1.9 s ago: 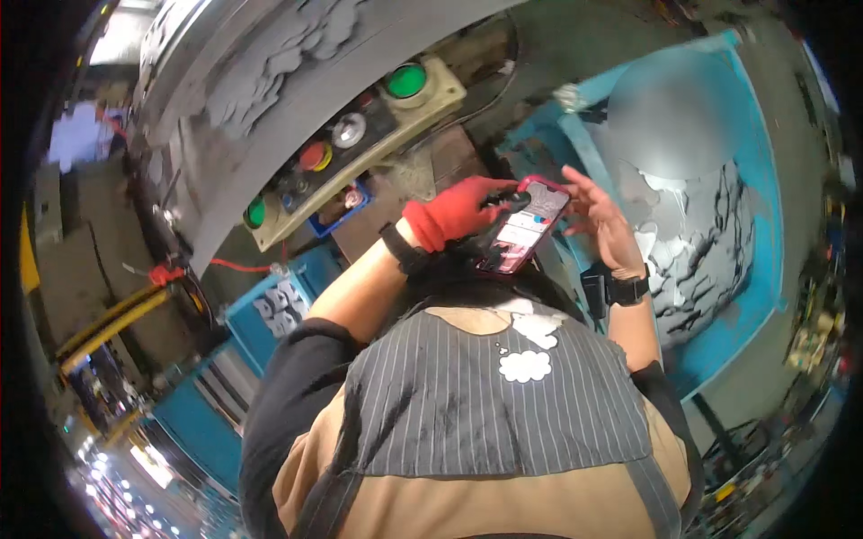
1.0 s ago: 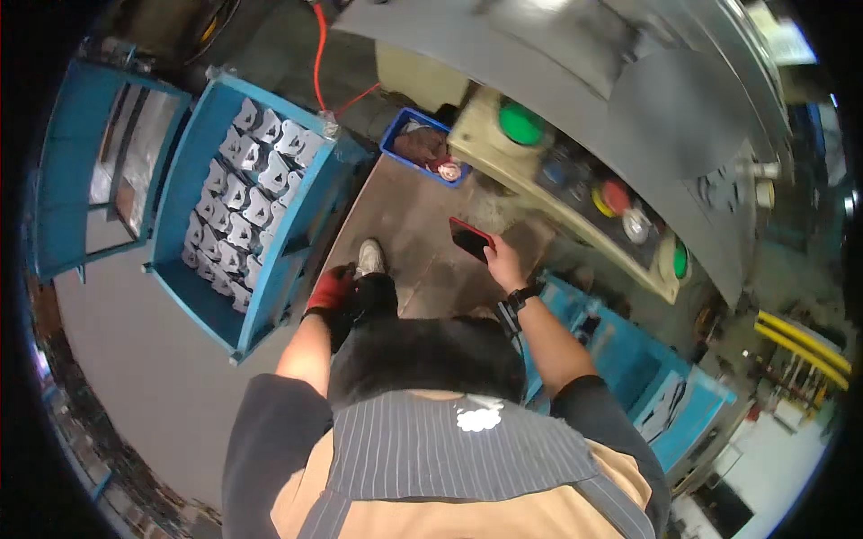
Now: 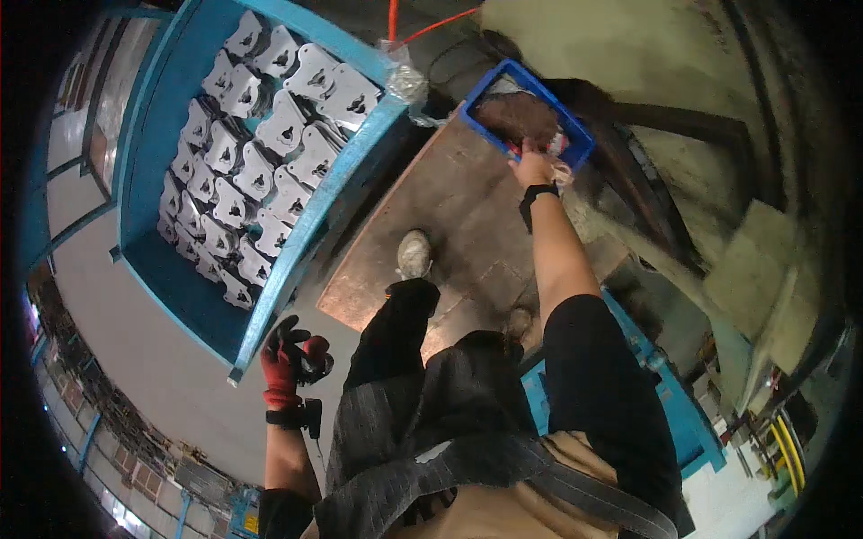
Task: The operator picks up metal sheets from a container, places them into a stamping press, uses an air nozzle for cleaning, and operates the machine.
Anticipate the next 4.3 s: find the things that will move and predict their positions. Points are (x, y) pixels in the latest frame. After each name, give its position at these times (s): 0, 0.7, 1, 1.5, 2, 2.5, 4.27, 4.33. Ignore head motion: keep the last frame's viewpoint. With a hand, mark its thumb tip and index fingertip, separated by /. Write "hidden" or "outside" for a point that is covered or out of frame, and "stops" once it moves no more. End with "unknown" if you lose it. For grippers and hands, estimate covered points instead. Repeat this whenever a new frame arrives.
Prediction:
right hand: (516, 156)/(528, 138) outside/(645, 532) outside outside outside outside (589, 508)/(585, 502) (587, 508)/(585, 503)

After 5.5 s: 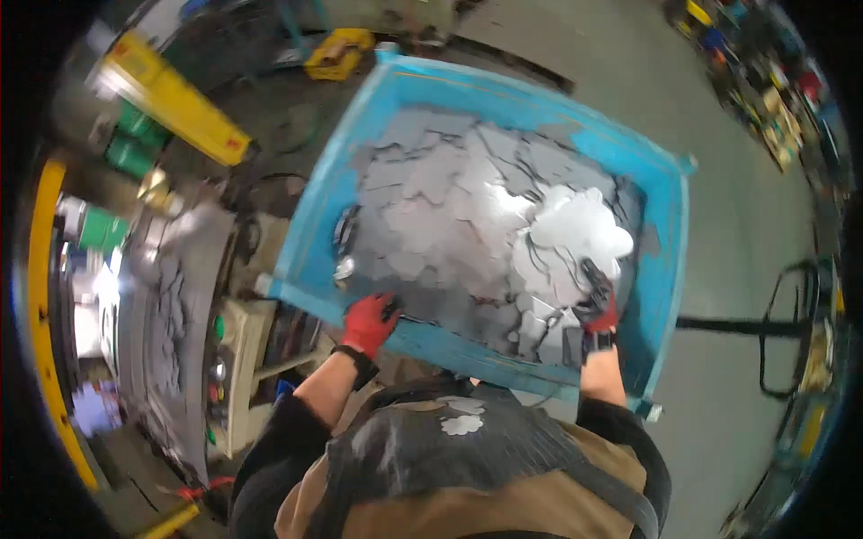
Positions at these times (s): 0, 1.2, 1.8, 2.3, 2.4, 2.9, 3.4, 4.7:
stack of flat grey metal blanks: (577, 236) (207, 288) (207, 293) (183, 269) (180, 260) (169, 255) stops
left hand: (398, 312)/(394, 293) (192, 296)/(198, 287) (192, 314)/(200, 300) (171, 269)/(180, 261) (169, 263)/(176, 254) (163, 268)/(157, 255) (309, 229)/(289, 197) (324, 218)/(305, 198)
right hand: (574, 295)/(582, 264) (204, 259)/(206, 243) (259, 261)/(245, 234) (344, 285)/(357, 267) (326, 291)/(336, 271) (382, 293)/(401, 276) (643, 219)/(606, 198) (417, 128)/(416, 134)

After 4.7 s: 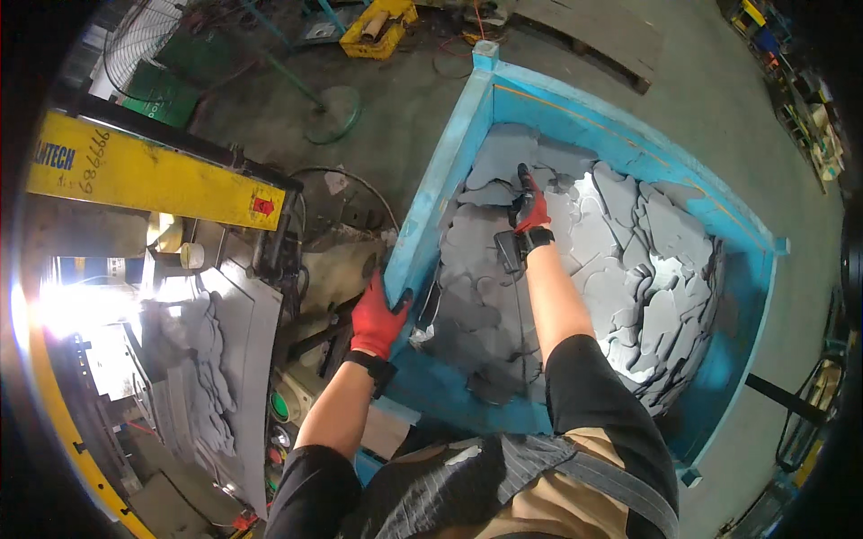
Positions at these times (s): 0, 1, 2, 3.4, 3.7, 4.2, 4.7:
stack of flat grey metal blanks: (515, 186) (558, 298) (204, 311) stops
stack of flat grey metal blanks: hidden hidden hidden hidden (580, 176) (573, 174) (612, 253)
left hand: (407, 300)/(377, 269) (414, 290)/(390, 263) (211, 346)/(203, 330) (405, 291)/(373, 267) (403, 303)/(374, 276) (405, 308)/(374, 278) (411, 299)/(385, 278)
right hand: (524, 170)/(515, 171) (577, 338)/(583, 311) (343, 427)/(335, 397) (634, 196)/(621, 191) (586, 160)/(576, 162) (566, 171)/(563, 163) (604, 303)/(611, 277)

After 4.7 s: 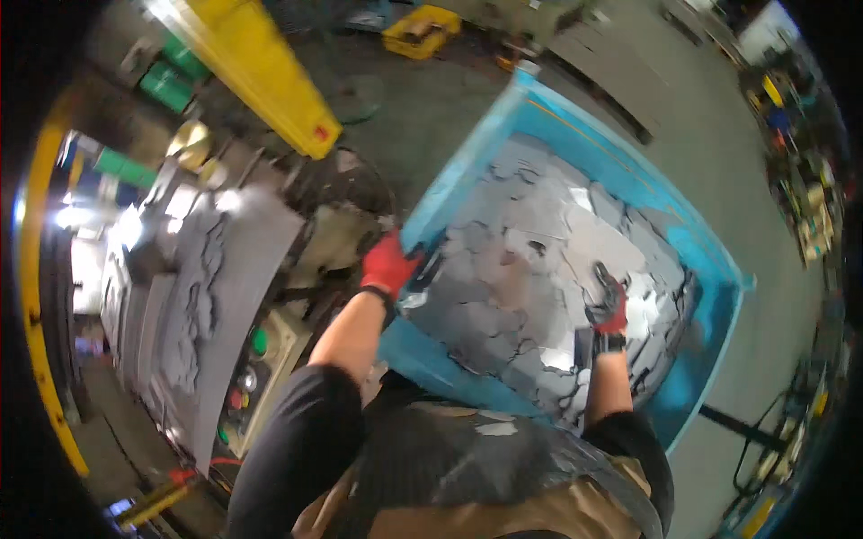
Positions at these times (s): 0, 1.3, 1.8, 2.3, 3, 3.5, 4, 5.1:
stack of flat grey metal blanks: (597, 251) (168, 383) (171, 344) (171, 344) (171, 344) (171, 344) (171, 344) hidden
stack of flat grey metal blanks: hidden hidden hidden hidden (535, 166) (550, 235) (355, 263) (196, 329)
left hand: (421, 253)/(401, 232) (163, 377)/(165, 371) (168, 335)/(152, 337) (380, 304)/(367, 268) (378, 307)/(365, 276) (378, 305)/(366, 271) (268, 342)/(238, 316) (196, 397)/(176, 386)
right hand: (586, 289)/(595, 267) (299, 338)/(298, 311) (482, 226)/(463, 220) (536, 176)/(548, 164) (528, 153)/(529, 158) (567, 259)/(558, 248) (354, 337)/(337, 312) (185, 276)/(192, 280)

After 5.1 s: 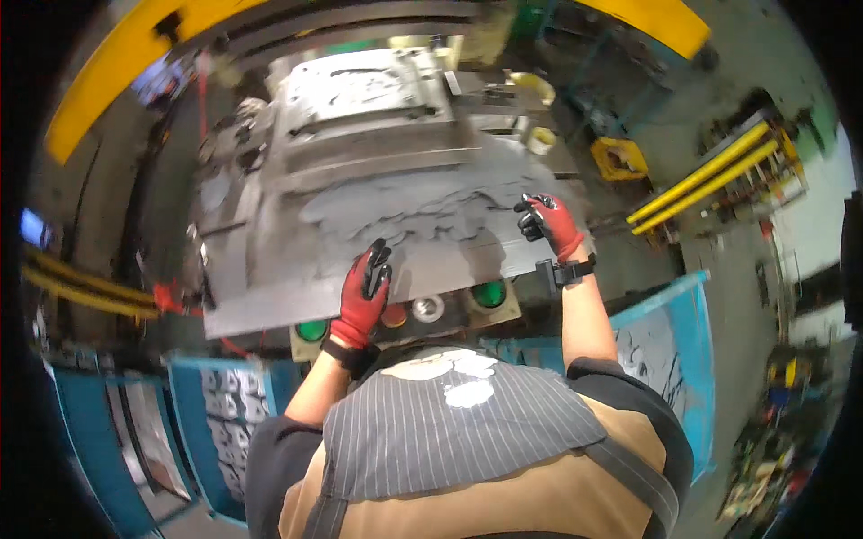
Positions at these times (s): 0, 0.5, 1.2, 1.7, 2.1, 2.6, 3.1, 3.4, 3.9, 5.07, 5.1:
thin-handled oil brush: hidden (541, 144) (546, 138) (556, 136) (563, 122) (392, 69) (382, 74) (372, 78) (362, 78) (387, 75) (381, 79)
left hand: (389, 279)/(377, 247) (416, 280)/(414, 250) (396, 300)/(390, 272) (405, 291)/(397, 264) (389, 291)/(377, 263) (310, 307)/(297, 285) (282, 326)/(267, 305) (284, 319)/(268, 297) (290, 320)/(275, 298) (308, 306)/(296, 284) (303, 311)/(291, 290)
right hand: (531, 198)/(524, 204) (547, 164)/(542, 152) (559, 136)/(556, 134) (573, 139)/(569, 140) (592, 129)/(583, 126) (441, 68)/(423, 68) (418, 64)/(409, 64) (404, 66)/(399, 66) (376, 74)/(385, 69) (413, 74)/(409, 70) (408, 73)/(403, 70)

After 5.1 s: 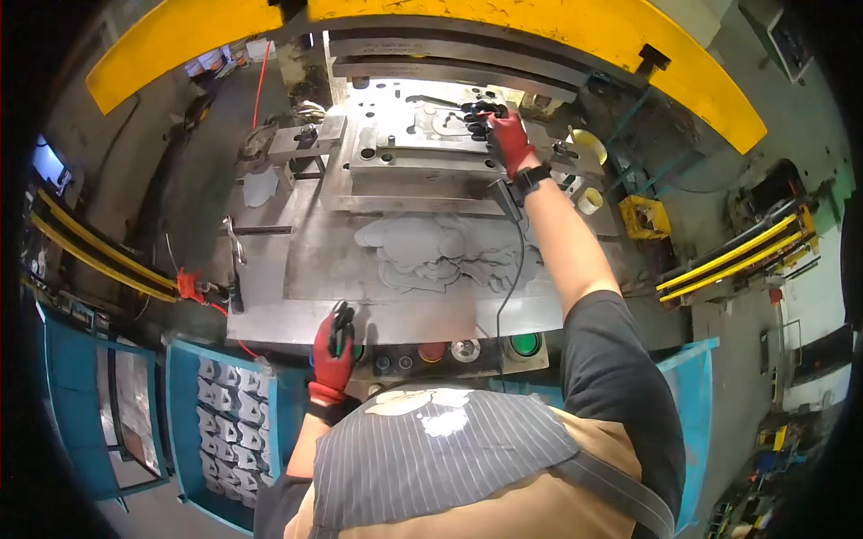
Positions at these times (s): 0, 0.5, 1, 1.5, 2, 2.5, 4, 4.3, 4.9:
thin-handled oil brush: (458, 115) (450, 113) (441, 129) (597, 185) (613, 204) (598, 199) (524, 120) (600, 165) (600, 213)
left hand: (347, 336)/(337, 313) (328, 346)/(314, 323) (334, 340)/(320, 315) (341, 335)/(334, 311) (416, 324)/(417, 296) (397, 359)/(391, 333) (340, 349)/(328, 324) (359, 340)/(354, 315) (407, 334)/(407, 307)
right hand: (486, 115)/(481, 110) (470, 117)/(471, 112) (449, 139)/(441, 133) (616, 208)/(609, 195) (631, 205)/(628, 207) (609, 194)/(608, 197) (553, 133)/(548, 123) (627, 186)/(626, 179) (622, 222)/(615, 223)

